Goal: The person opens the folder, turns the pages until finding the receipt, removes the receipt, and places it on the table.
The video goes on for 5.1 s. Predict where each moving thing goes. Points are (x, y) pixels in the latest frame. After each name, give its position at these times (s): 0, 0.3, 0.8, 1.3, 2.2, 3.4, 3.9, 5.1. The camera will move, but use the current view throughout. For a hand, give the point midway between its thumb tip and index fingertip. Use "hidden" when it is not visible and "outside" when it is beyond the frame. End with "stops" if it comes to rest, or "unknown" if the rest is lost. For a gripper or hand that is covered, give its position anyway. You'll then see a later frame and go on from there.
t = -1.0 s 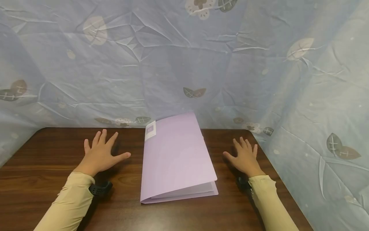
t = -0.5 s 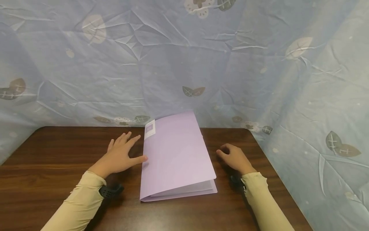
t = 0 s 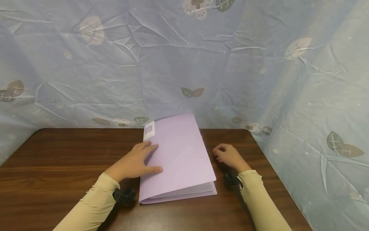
lilac folder: (175, 159) (175, 159) (175, 160) (175, 160) (175, 161) (175, 158) (170, 155) (147, 158)
left hand: (159, 156) (161, 158) (162, 160) (166, 163) (180, 184) (175, 176) (161, 170) (127, 168)
right hand: (213, 151) (209, 154) (206, 155) (202, 159) stops

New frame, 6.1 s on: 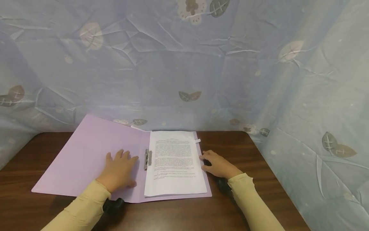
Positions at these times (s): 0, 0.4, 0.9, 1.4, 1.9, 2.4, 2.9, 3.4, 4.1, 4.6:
lilac folder: (138, 164) (139, 163) (140, 165) (144, 167) stops
left hand: (136, 172) (139, 165) (139, 166) (148, 168) (148, 173) stops
right hand: (201, 162) (200, 161) (201, 161) (205, 161) (207, 161) (207, 160) (196, 139) stops

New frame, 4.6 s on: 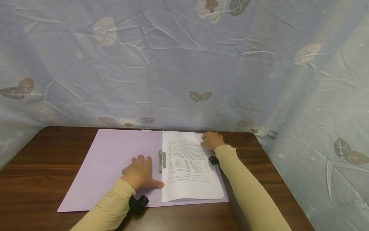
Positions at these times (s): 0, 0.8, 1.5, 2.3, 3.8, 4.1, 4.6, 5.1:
lilac folder: (153, 167) (154, 167) (154, 167) (154, 167) (168, 164) stops
white printed top page: (189, 164) (189, 164) (189, 163) (192, 162) (204, 156) stops
left hand: (156, 174) (156, 173) (156, 173) (157, 173) (139, 162) stops
right hand: (202, 139) (206, 137) (211, 156) (212, 156) (223, 151) (224, 149) (224, 146) (218, 135)

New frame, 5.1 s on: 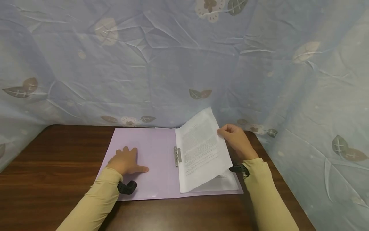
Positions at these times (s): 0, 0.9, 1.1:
white printed top page: (202, 151) (165, 152) (160, 153)
left hand: (141, 162) (139, 161) (133, 155)
right hand: (217, 133) (154, 137) (146, 143)

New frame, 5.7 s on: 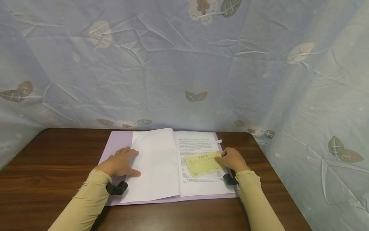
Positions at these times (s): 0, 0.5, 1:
yellow receipt: (205, 164) (206, 165) (217, 156)
right hand: (219, 158) (219, 158) (231, 151)

